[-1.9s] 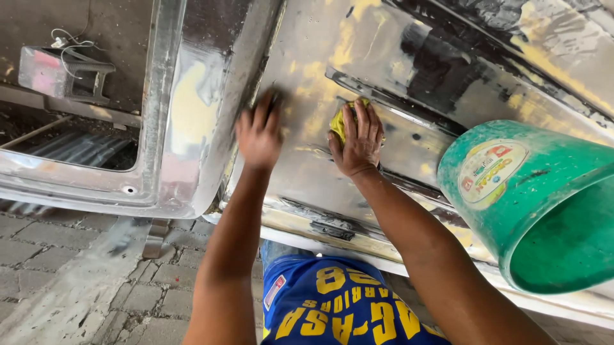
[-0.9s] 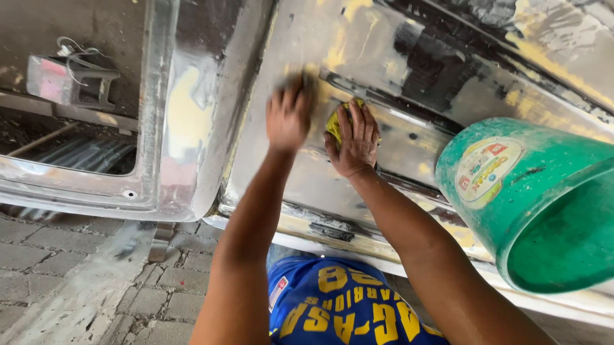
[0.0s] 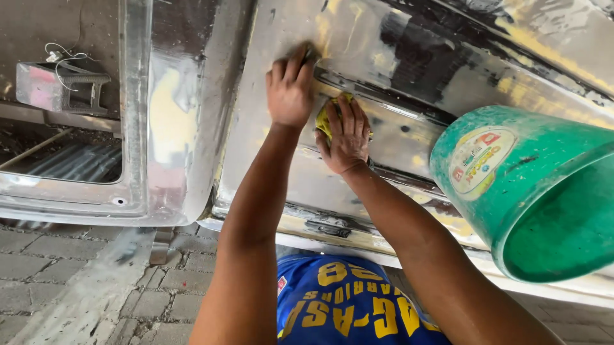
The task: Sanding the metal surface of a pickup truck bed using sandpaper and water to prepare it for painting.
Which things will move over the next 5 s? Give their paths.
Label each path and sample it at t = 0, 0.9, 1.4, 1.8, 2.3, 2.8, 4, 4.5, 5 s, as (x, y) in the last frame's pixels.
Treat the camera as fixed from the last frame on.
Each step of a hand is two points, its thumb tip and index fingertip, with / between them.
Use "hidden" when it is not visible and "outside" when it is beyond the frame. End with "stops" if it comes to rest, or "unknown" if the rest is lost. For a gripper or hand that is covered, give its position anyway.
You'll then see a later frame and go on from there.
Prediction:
dark sandpaper block: (307, 54) (295, 100) (265, 108) (271, 125) (268, 131) (274, 126) (273, 97) (291, 68) (303, 57)
left hand: (306, 78)/(310, 60) (295, 120)/(299, 107) (266, 123)/(271, 107) (271, 134)/(277, 124) (267, 149)/(272, 139) (272, 136)/(279, 122) (272, 113)/(277, 103) (298, 81)/(300, 74) (305, 72)/(308, 64)

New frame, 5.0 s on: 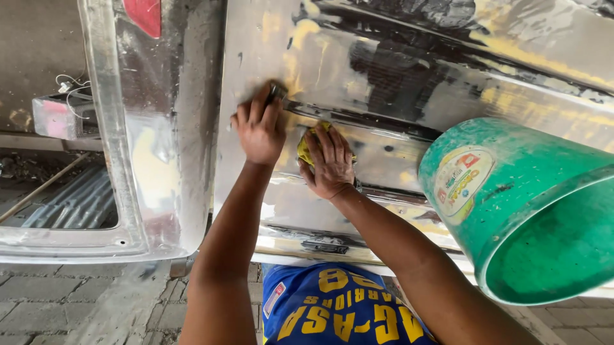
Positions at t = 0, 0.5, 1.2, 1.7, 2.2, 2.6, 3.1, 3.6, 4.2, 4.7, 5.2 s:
dark sandpaper block: (274, 94) (281, 96) (301, 21) (330, 54) (249, 124) (238, 43) (249, 57) (253, 67) (246, 173) (247, 188) (204, 211)
yellow cloth: (317, 143) (317, 143) (316, 145) (313, 159) (318, 147) (318, 147) (317, 151) (311, 143) (240, 54) (268, 29) (226, 181)
left hand: (278, 108)/(280, 100) (286, 106)/(288, 95) (316, 47)/(313, 32) (328, 80)/(337, 72) (256, 131)/(254, 125) (247, 70)/(244, 49) (256, 79)/(254, 61) (263, 104)/(261, 91) (249, 187)/(250, 178) (250, 196)/(251, 192) (213, 217)/(206, 215)
right hand: (302, 165)/(309, 136) (301, 164)/(308, 135) (301, 164)/(308, 135) (302, 166)/(310, 136) (304, 166)/(311, 136) (304, 165)/(310, 137) (304, 166)/(311, 137) (310, 154)/(310, 125) (245, 74)/(237, 52) (273, 55)/(268, 30) (236, 192)/(221, 185)

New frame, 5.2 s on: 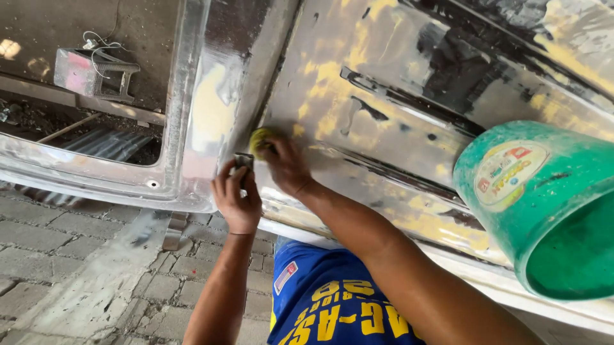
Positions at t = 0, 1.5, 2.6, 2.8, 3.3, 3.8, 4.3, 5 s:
dark sandpaper block: (243, 163) (363, 130) (365, 102) (312, 65) (309, 44) (339, 39) (359, 49) (311, 66)
yellow cloth: (263, 143) (428, 138) (393, 124) (394, 127) stops
left hand: (250, 172)/(244, 168) (346, 144)/(357, 135) (360, 114)/(363, 102) (325, 91)/(329, 77) (320, 70)/(322, 58) (344, 68)/(346, 57) (355, 68)/(362, 57) (327, 92)/(329, 84)
right hand: (270, 157)/(258, 146) (404, 147)/(427, 132) (377, 142)/(390, 120) (380, 146)/(390, 123) stops

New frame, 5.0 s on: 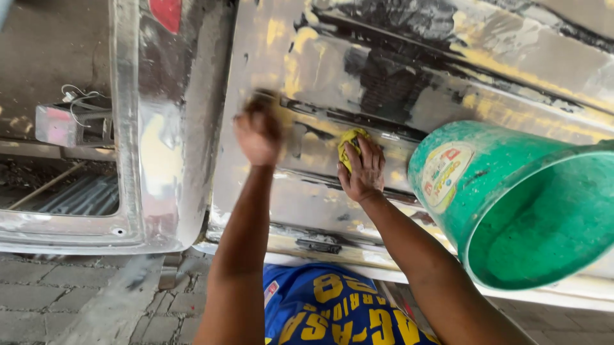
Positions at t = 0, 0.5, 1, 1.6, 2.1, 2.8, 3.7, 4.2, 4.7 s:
dark sandpaper block: (262, 101) (256, 106) (274, 117) (249, 135) (275, 152) (347, 167) (258, 153) (261, 147) (264, 126)
yellow cloth: (352, 147) (361, 145) (407, 146) (403, 157) (392, 153) (394, 154) (298, 133) stops
left hand: (282, 122)/(282, 115) (272, 122)/(269, 113) (294, 132)/(292, 123) (269, 152)/(268, 144) (276, 166)/(287, 158) (331, 177)/(348, 172) (260, 162)/(262, 149) (261, 159)/(265, 145) (265, 142)/(265, 128)
right hand: (341, 166)/(347, 145) (352, 162)/(359, 143) (396, 162)/(405, 145) (381, 167)/(399, 153) (378, 165)/(389, 149) (376, 165)/(391, 149) (289, 155)/(289, 136) stops

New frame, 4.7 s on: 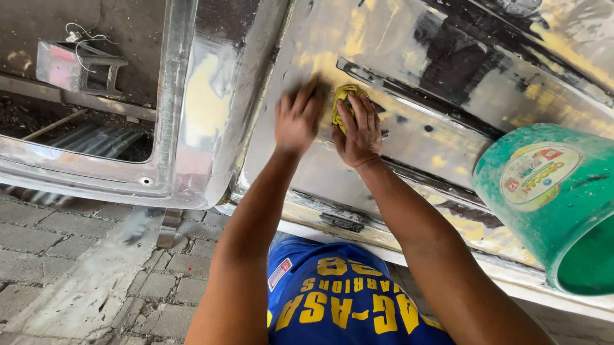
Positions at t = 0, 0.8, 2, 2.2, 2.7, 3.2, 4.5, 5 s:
dark sandpaper block: (318, 88) (307, 95) (313, 91) (311, 94) (327, 66) (323, 69) (310, 128) (319, 113)
left hand: (314, 107)/(319, 91) (305, 117)/(309, 102) (312, 117)/(315, 104) (311, 120)/(314, 106) (331, 97)/(333, 75) (332, 99)/(330, 78) (318, 133)/(319, 118) (322, 120)/(327, 102)

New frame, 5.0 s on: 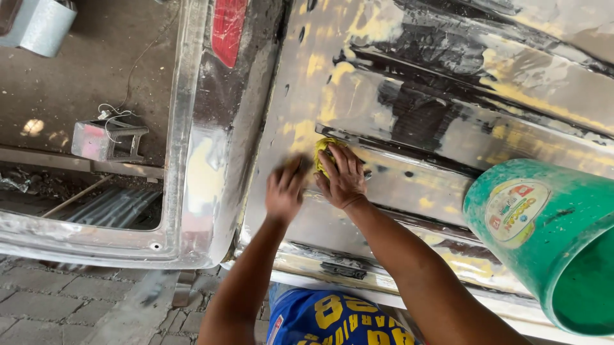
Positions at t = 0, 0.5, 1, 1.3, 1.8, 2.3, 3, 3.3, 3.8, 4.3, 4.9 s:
dark sandpaper block: (300, 165) (299, 150) (309, 128) (297, 122) (287, 143) (276, 157) (284, 85) (272, 165) (267, 161) (279, 159) (287, 166)
left hand: (304, 170)/(306, 155) (304, 161)/(308, 146) (309, 147)/(309, 130) (302, 140)/(301, 128) (288, 161)/(291, 144) (278, 170)/(279, 156) (287, 113)/(287, 96) (275, 172)/(277, 155) (270, 166)/(273, 151) (286, 169)/(288, 153) (289, 171)/(293, 161)

